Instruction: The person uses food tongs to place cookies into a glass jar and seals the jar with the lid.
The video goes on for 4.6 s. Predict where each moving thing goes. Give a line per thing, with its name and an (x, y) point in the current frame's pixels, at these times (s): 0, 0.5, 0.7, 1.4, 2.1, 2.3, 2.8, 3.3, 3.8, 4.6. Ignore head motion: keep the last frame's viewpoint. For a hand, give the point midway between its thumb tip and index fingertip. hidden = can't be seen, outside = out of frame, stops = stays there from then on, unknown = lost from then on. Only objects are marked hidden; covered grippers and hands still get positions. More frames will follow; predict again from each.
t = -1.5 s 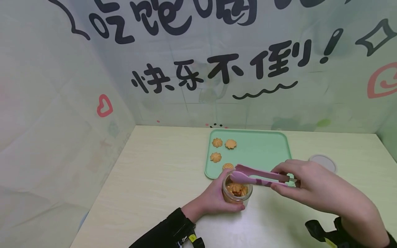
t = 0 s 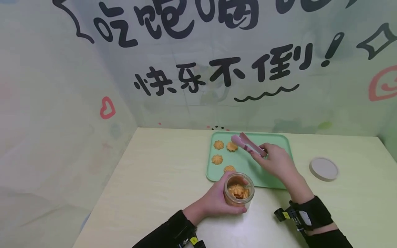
pink food tongs: (250, 145) (245, 148) (244, 150) (246, 152) (254, 153) (259, 151) (269, 148) (269, 177) (267, 186) (265, 188)
flower-shaped cookie: (232, 147) (232, 147) (232, 147) (232, 149) (238, 150) (241, 146) (246, 143) (240, 179) (238, 190) (238, 193)
right hand: (251, 151) (246, 152) (245, 154) (246, 157) (254, 158) (258, 156) (271, 155) (276, 181) (273, 189) (270, 190)

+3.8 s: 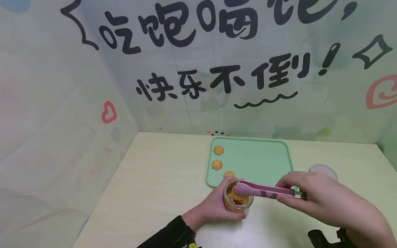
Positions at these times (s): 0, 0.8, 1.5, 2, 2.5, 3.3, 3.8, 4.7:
pink food tongs: (266, 192) (264, 193) (250, 166) (245, 174) (251, 169) (260, 165) (259, 166) (262, 161)
flower-shaped cookie: (229, 175) (229, 175) (229, 175) (229, 175) (239, 166) (248, 162) (247, 162) (247, 156)
left hand: (239, 195) (239, 195) (241, 204) stops
right hand: (272, 194) (268, 195) (253, 171) (246, 177) (252, 172) (261, 170) (261, 170) (263, 166)

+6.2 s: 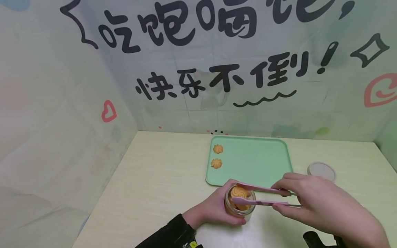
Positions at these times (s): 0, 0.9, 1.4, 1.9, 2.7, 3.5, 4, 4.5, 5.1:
pink food tongs: (263, 196) (265, 189) (267, 160) (248, 150) (229, 149) (242, 157) (263, 173) stops
flower-shaped cookie: (218, 149) (218, 149) (218, 149) (218, 149) (218, 148) (233, 155) (252, 171) stops
right hand: (267, 199) (269, 192) (269, 166) (251, 157) (231, 152) (245, 161) (265, 175) stops

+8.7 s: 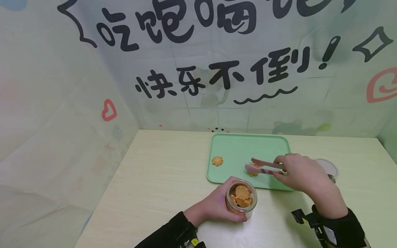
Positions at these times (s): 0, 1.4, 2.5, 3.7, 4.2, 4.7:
pink food tongs: (266, 168) (263, 165) (269, 161) (264, 190) (262, 169) (243, 158)
flower-shaped cookie: (254, 170) (252, 163) (249, 157) (239, 192) (238, 196) (237, 196)
right hand: (269, 170) (266, 167) (271, 165) (266, 194) (264, 171) (245, 160)

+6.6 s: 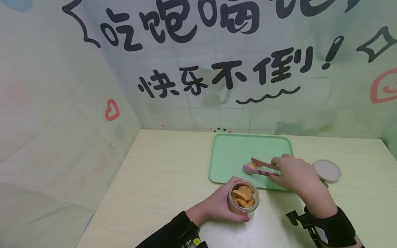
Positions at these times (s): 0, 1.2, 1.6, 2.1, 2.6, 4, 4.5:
pink food tongs: (264, 169) (275, 162) (271, 188) (268, 194) (271, 195) (266, 157) (264, 158)
flower-shaped cookie: (251, 166) (252, 156) (243, 183) (243, 191) stops
right hand: (266, 170) (277, 167) (275, 191) (272, 198) (275, 199) (267, 159) (265, 161)

